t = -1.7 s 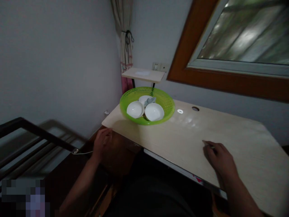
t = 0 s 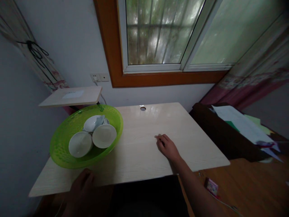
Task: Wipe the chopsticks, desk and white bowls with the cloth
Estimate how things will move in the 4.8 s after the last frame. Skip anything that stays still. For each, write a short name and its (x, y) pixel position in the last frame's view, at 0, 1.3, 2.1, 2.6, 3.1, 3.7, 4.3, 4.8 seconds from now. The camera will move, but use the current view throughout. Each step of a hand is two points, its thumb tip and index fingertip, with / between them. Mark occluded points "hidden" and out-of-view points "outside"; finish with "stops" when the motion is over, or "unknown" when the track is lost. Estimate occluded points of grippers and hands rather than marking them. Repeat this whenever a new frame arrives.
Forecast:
left hand: (93, 174)/(92, 178) (102, 168)/(100, 167) (98, 169)/(98, 169) (88, 150)/(87, 147) (96, 128)/(96, 130) (95, 134)/(96, 134) (95, 130)/(93, 132) (90, 130)/(91, 130)

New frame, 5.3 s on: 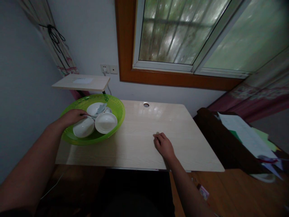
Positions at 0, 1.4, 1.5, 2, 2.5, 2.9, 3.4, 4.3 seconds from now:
left hand: (88, 117)/(88, 117) (89, 114)/(91, 112) (96, 117)/(99, 114) (138, 142)/(141, 134) (132, 138)/(134, 130) (133, 139)/(135, 130) (138, 142)/(139, 129) (137, 142)/(139, 130)
right hand: (156, 139)/(153, 136) (156, 138)/(152, 136) (156, 138)/(152, 136) (156, 139)/(152, 135) (152, 141)/(148, 134) (149, 142)/(146, 133) (141, 144)/(139, 129) (139, 143)/(137, 130)

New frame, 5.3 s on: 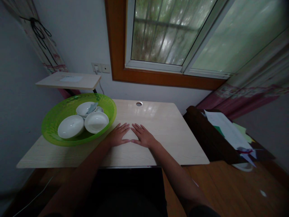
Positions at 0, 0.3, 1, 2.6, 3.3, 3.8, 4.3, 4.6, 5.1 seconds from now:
green plastic basket: (79, 119) (79, 119) (79, 119) (79, 119) (79, 119) (79, 119) (82, 119) (87, 118) (102, 118)
left hand: (130, 141)/(131, 129) (129, 141)/(131, 129) (129, 141)/(131, 129) (131, 137)/(133, 132) (94, 106)/(94, 105) (98, 108)/(96, 110) (105, 114)/(104, 115) (107, 115)/(107, 116) (118, 116)/(118, 118)

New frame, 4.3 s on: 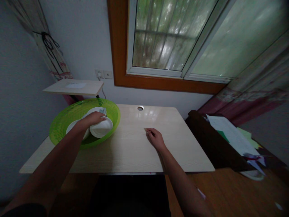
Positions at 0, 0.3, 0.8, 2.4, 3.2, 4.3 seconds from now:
green plastic basket: (85, 124) (89, 123) (104, 123) (128, 124) stops
small grey-blue cloth: (103, 111) (103, 111) (103, 111) (134, 114) (159, 101) (149, 114)
left hand: (107, 119)/(105, 119) (109, 119)/(109, 120) (120, 120)/(120, 122) (109, 114)/(108, 109) stops
right hand: (148, 132)/(145, 130) (148, 132)/(145, 130) (147, 126)/(145, 125) (137, 119)/(137, 120) (158, 95)/(160, 98) (148, 122)/(148, 125)

